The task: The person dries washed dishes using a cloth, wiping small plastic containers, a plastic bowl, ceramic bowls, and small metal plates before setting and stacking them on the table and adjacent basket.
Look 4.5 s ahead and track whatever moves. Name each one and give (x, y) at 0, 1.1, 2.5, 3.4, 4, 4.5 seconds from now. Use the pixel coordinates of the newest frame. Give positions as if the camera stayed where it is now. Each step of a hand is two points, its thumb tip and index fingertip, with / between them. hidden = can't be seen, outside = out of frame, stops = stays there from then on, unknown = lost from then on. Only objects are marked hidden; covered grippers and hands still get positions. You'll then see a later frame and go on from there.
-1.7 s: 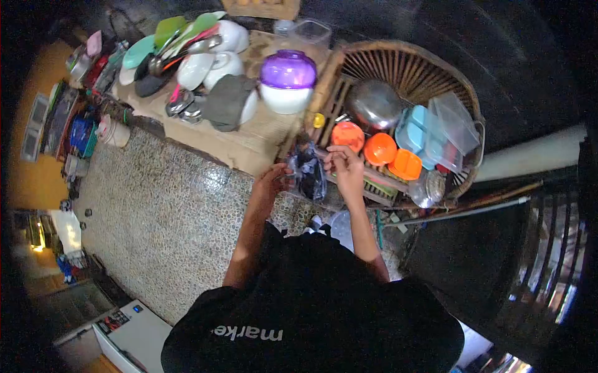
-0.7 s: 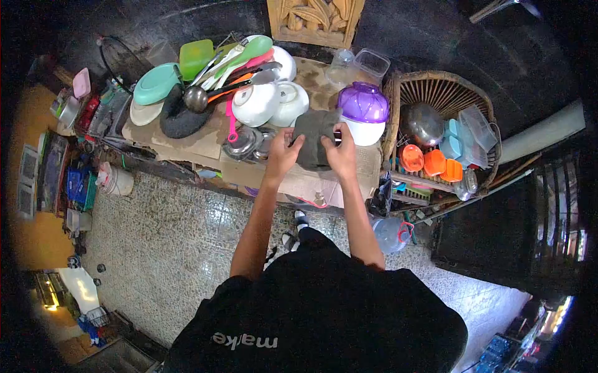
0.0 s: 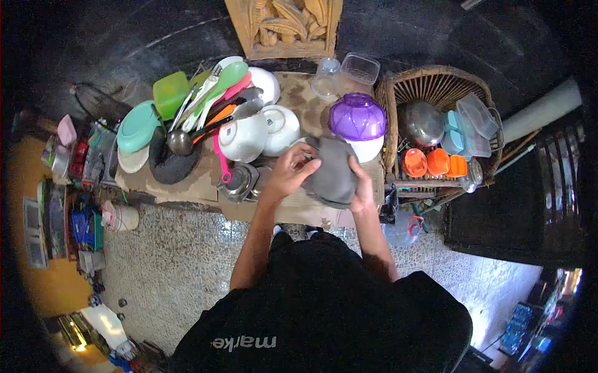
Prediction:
dark grey cloth: (332, 171) (376, 136) (348, 169) (283, 151) (394, 120) (332, 174)
purple plastic bowl: (357, 117) (354, 112) (303, 124) (329, 120) (320, 151) (351, 117)
left hand: (317, 163)/(314, 155) (344, 106)/(339, 97) (265, 119)/(285, 110) (274, 133)/(296, 135) (269, 122)/(299, 122) (323, 155)/(334, 152)
right hand: (349, 157)/(335, 151) (405, 129)/(395, 123) (375, 159)/(367, 154) (293, 195)/(282, 151) (405, 140)/(394, 140) (360, 172)/(352, 159)

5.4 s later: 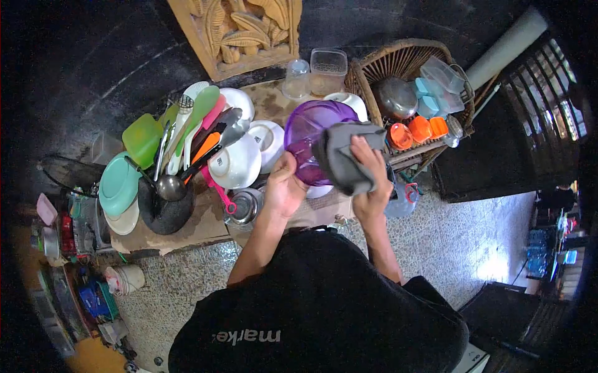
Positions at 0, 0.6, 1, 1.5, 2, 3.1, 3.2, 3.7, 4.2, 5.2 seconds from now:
dark grey cloth: (348, 156) (383, 152) (372, 152) (341, 121) (328, 116) (326, 115) (335, 109) (375, 139) (365, 140) (356, 148)
purple plastic bowl: (318, 140) (343, 146) (309, 121) (298, 93) (292, 91) stops
left hand: (291, 155)/(302, 139) (322, 160)/(336, 151) (277, 117)/(293, 111) (263, 91)/(268, 88) (260, 95)/(258, 93) (273, 94)/(257, 87) (272, 94)/(256, 87) (318, 118)/(311, 113) (330, 105)/(325, 112) (321, 100)/(324, 104)
right hand: (362, 179)/(354, 148) (387, 161)/(381, 166) (390, 142)/(390, 122) (340, 84)/(336, 90) (316, 84)/(316, 79) (310, 92)/(315, 87) (326, 82)/(331, 81) (373, 106)/(372, 113) (359, 109)/(360, 124) (361, 113)/(356, 118)

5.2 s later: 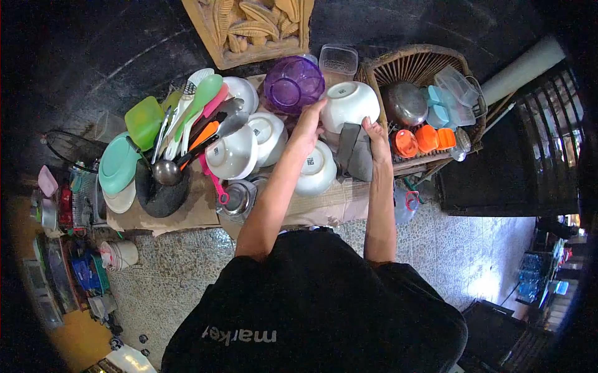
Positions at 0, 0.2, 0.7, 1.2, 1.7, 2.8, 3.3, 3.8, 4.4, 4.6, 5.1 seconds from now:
dark grey cloth: (355, 152) (358, 158) (360, 207) (397, 202) (351, 138) (384, 125) (402, 162) (381, 184) (374, 175) (372, 167) (367, 169)
white ceramic bowl: (349, 106) (355, 109) (352, 125) (348, 151) (346, 175) (351, 144) (375, 145) (343, 132) (357, 122) stops
left hand: (324, 98)/(328, 103) (313, 99)/(326, 101) (303, 105)/(333, 98) (306, 137)/(333, 131) (331, 156)/(350, 153) (318, 118)/(342, 114) (373, 176)/(374, 169) (307, 121)/(330, 113) (323, 92)/(340, 97) (331, 87)/(337, 90) (340, 93)/(334, 96)
right hand: (365, 117)/(359, 121) (371, 127)/(367, 129) (381, 168)/(363, 167) (411, 198)/(402, 200) (355, 154)/(360, 133) (385, 136)/(381, 130) (411, 165)/(397, 153) (403, 178)/(394, 181) (389, 131)/(375, 133) (390, 126)/(376, 128) (373, 122)/(382, 121)

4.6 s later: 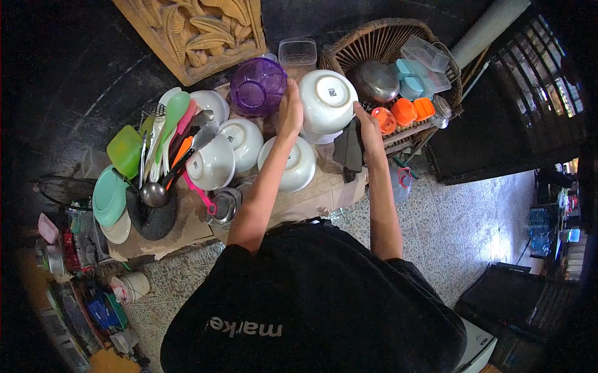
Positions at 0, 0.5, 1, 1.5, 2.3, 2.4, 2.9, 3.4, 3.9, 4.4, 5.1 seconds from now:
dark grey cloth: (349, 149) (344, 152) (340, 152) (336, 151) (337, 152) (337, 152) (345, 156) (343, 169) (333, 177) (315, 169) (322, 176)
white ceramic bowl: (326, 102) (325, 104) (322, 107) (322, 107) (321, 109) (320, 110) (307, 108) stops
left hand: (290, 79)/(299, 81) (302, 83)/(299, 88) (296, 87)/(297, 92) (297, 88)/(302, 97) (293, 90)/(296, 105) (293, 91)/(297, 105) (286, 112)/(281, 106) (338, 189)/(332, 160) (264, 159)/(261, 143) (276, 162)/(258, 160) (256, 158)/(252, 149)
right hand: (357, 105)/(345, 110) (339, 105)/(350, 102) (336, 107)/(349, 104) (335, 109)/(353, 107) (340, 109)/(351, 109) (342, 108)/(350, 109) (350, 125)/(364, 118) (360, 141)/(351, 133) (348, 158)/(337, 158) (330, 146)/(315, 152) (342, 155)/(321, 153)

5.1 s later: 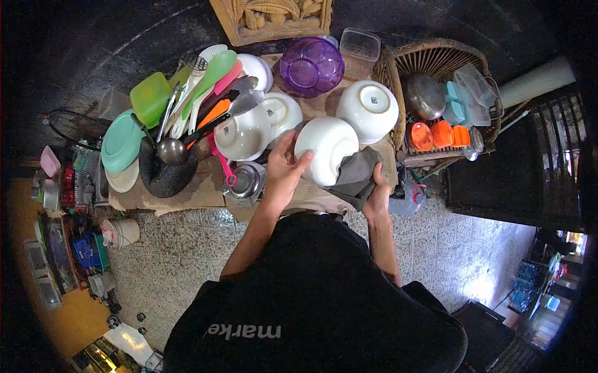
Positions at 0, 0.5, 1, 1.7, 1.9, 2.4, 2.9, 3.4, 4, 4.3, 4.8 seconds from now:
dark grey cloth: (356, 177) (373, 182) (339, 143) (292, 199) (336, 199) (344, 132) (381, 157) (379, 135) (338, 200) (408, 200) (394, 175)
white ceramic bowl: (326, 150) (305, 167) (309, 181) (302, 146) (289, 139) (313, 152) (310, 137) (319, 131) (321, 126) (313, 135) (369, 112)
left hand: (299, 144)/(296, 132) (265, 166)/(294, 149) (275, 177)/(302, 170) (238, 142)/(265, 131) (224, 132)/(252, 114) (265, 130)/(299, 118) (264, 128)/(291, 116) (269, 126)/(303, 112) (316, 175)/(320, 163) (260, 149)/(289, 121) (330, 84)/(354, 83)
right hand: (381, 162)/(361, 154) (385, 173)/(382, 177) (340, 158)/(346, 155) (298, 235)/(273, 215) (348, 196)/(345, 181) (343, 164)/(345, 132) (415, 154)/(398, 145) (377, 154)/(368, 137) (366, 174)/(342, 170) (433, 180)/(425, 164) (421, 125)/(408, 112)

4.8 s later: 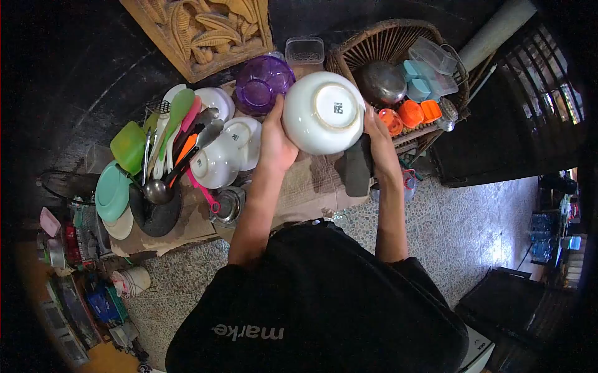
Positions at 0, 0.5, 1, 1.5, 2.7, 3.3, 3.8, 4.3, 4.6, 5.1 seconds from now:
dark grey cloth: (357, 165) (357, 147) (355, 144) (358, 143) (354, 143) stops
white ceramic bowl: (323, 113) (332, 95) (328, 99) (328, 99) (327, 99) (325, 97) (327, 98) stops
left hand: (274, 97)/(297, 89) (292, 74)/(305, 75) (288, 79)/(309, 78) (285, 83)/(306, 80) (296, 88)/(302, 89) (292, 87)/(302, 97) (303, 90)/(305, 90) (303, 90)/(303, 94) (308, 90)/(304, 91) (317, 87)/(306, 90)
right hand: (369, 109)/(357, 101) (356, 86)/(364, 92) (349, 89)/(362, 97) (350, 86)/(362, 97) (351, 84)/(358, 106) (348, 77)/(359, 101) (350, 82)/(358, 103) (355, 81)/(359, 100) stops

